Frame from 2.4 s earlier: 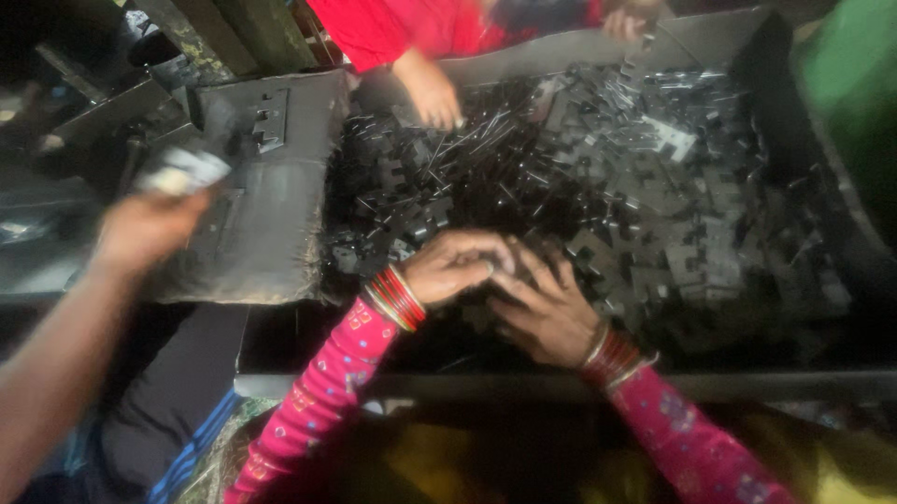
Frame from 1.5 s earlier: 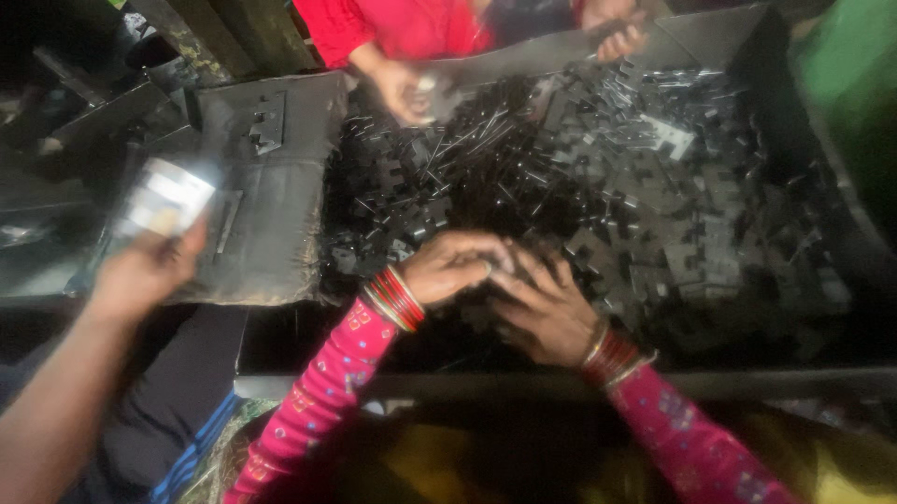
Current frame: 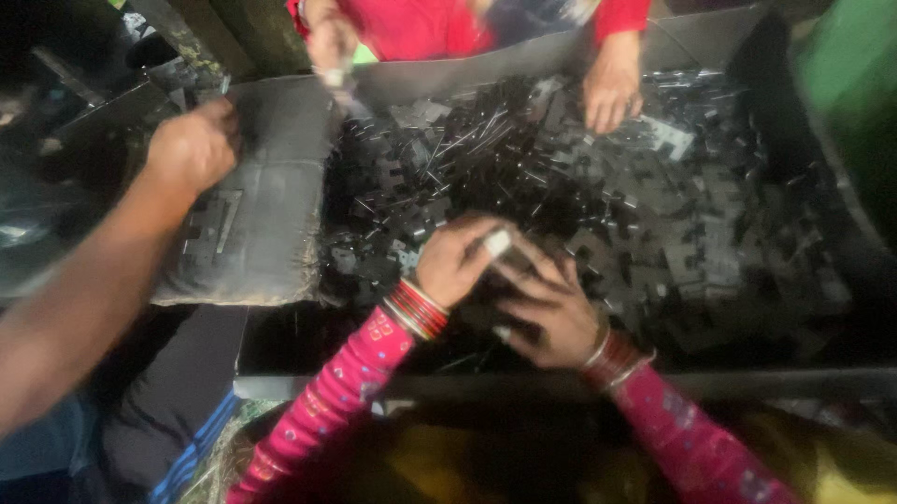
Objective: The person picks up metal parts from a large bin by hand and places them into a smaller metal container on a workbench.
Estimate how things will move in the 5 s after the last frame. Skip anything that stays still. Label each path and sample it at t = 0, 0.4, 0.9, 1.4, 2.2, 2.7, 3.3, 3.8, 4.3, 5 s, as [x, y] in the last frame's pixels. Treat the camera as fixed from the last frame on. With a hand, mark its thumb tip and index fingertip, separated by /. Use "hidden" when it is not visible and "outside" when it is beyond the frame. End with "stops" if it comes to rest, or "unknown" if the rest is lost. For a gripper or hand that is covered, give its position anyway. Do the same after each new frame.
notched steel hinge leaf: hidden hidden hidden hidden hidden hidden hidden [503, 250] [468, 252] [489, 263]
notched steel hinge leaf: hidden hidden hidden hidden hidden hidden hidden [627, 260] [618, 267] [609, 273]
left hand: [501, 242]/[510, 223] [524, 280]/[542, 242] [533, 278]/[543, 253] [505, 243]/[510, 264] [497, 236]/[506, 247] [491, 237]/[491, 225] [521, 284]/[526, 260] [490, 247]/[493, 227] [467, 239]/[473, 221] [493, 256]/[494, 245]
right hand: [504, 336]/[501, 310] [512, 330]/[501, 285] [513, 333]/[503, 298] [508, 333]/[509, 312] [510, 325]/[508, 302] [552, 265]/[561, 243] [570, 302]/[570, 287] [673, 210]/[635, 220] [569, 274]/[586, 264] [620, 235]/[604, 243]

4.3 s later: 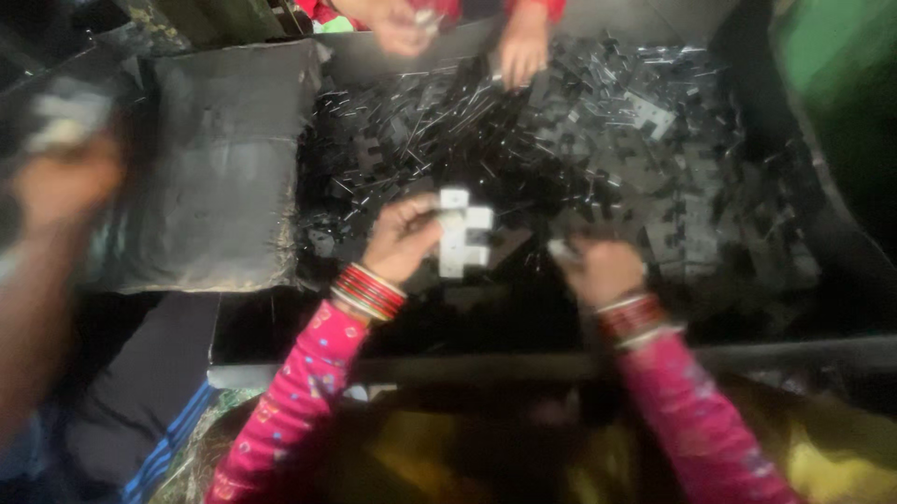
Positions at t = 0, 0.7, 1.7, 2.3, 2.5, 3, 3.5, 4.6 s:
notched steel hinge leaf: [462, 232] [481, 244] [194, 184] [194, 184] [194, 184] hidden hidden hidden
notched steel hinge leaf: [623, 247] [610, 254] [211, 188] [211, 188] [211, 188] hidden hidden hidden
notched steel hinge leaf: hidden hidden hidden [578, 216] [711, 200] [550, 271] [573, 265] [211, 212]
notched steel hinge leaf: hidden hidden hidden hidden [460, 237] [459, 241] [501, 254] [190, 211]
left hand: [454, 219]/[460, 201] [481, 237]/[482, 225] [348, 184]/[291, 137] [475, 250]/[467, 240] [462, 218]/[467, 217] [464, 233]/[463, 218] [518, 264]/[507, 251] [477, 293]/[470, 268]
right hand: [557, 255]/[574, 244] [610, 214]/[593, 223] [627, 265]/[652, 264] [640, 214]/[649, 207] [782, 169]/[725, 166] [567, 282]/[567, 268] [569, 247]/[566, 247] [631, 231]/[622, 224]

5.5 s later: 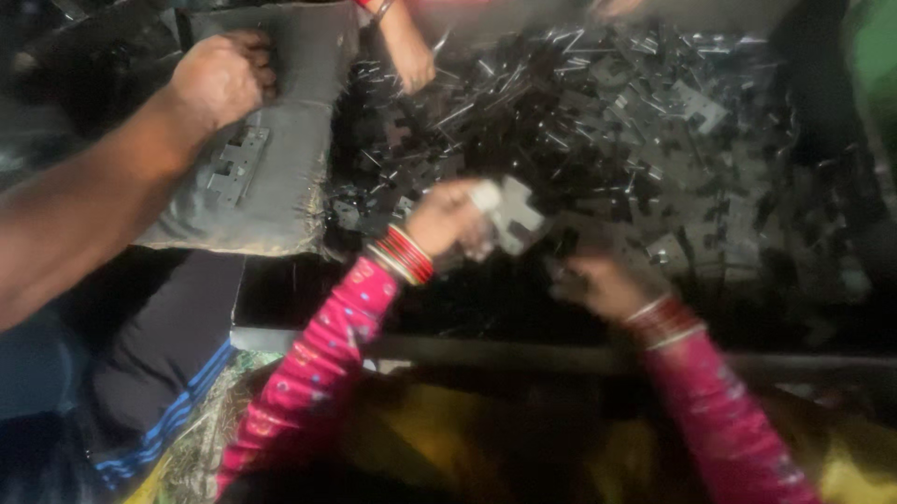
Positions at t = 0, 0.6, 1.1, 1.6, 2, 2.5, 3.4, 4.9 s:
notched steel hinge leaf: [563, 273] [540, 232] [420, 199] [216, 144] [216, 144] [216, 144] hidden hidden
notched steel hinge leaf: [512, 213] [518, 239] [393, 201] [190, 138] [190, 138] [190, 138] hidden hidden
notched steel hinge leaf: hidden hidden hidden [590, 198] [668, 216] [507, 283] [605, 259] [471, 162]
notched steel hinge leaf: hidden hidden hidden hidden hidden [510, 241] [487, 200] [462, 159]
left hand: [487, 206]/[505, 212] [529, 257]/[529, 232] [215, 145]/[205, 133] [449, 202]/[449, 180] [502, 248]/[524, 231] [498, 242]/[497, 235] [462, 160]/[474, 167] [438, 204]/[440, 166]
right hand: [552, 289]/[547, 275] [550, 243]/[545, 230] [587, 248]/[611, 225] [623, 208]/[628, 196] [674, 216]/[650, 200] [519, 302]/[509, 289] [595, 223]/[581, 211] [585, 231]/[617, 209]

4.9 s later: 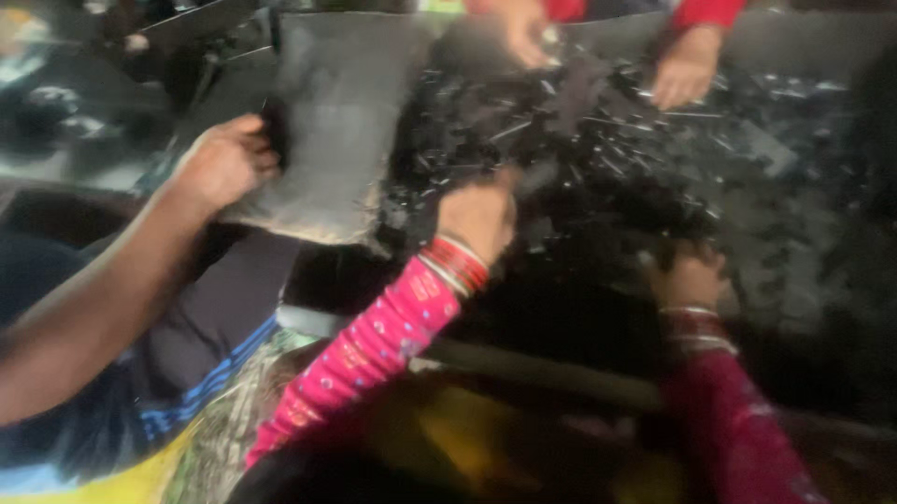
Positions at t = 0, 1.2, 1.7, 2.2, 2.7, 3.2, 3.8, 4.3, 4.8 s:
notched steel hinge leaf: [537, 182] [344, 149] hidden hidden hidden hidden hidden hidden hidden
notched steel hinge leaf: [528, 178] [333, 141] hidden hidden hidden hidden hidden hidden hidden
notched steel hinge leaf: hidden [639, 276] [687, 272] [638, 272] [536, 187] [453, 170] [331, 146] [331, 146] hidden
notched steel hinge leaf: hidden hidden [598, 187] [616, 268] [527, 183] [444, 166] [317, 139] [317, 139] hidden
notched steel hinge leaf: hidden hidden hidden hidden hidden hidden hidden [535, 242] [566, 249]
left hand: [498, 220]/[506, 183] [553, 254]/[550, 228] [533, 184]/[533, 151] [606, 291]/[600, 257] [505, 216]/[512, 184] [372, 139]/[349, 133] [487, 236]/[487, 224] [530, 235]/[531, 223] [577, 244]/[580, 241]
right hand: [641, 263]/[678, 244] [618, 282]/[623, 271] [652, 286]/[649, 277] [642, 253]/[623, 240] [651, 281]/[667, 255] [711, 242]/[718, 221] [619, 273]/[641, 284] [594, 300]/[606, 289] [645, 260]/[620, 255]

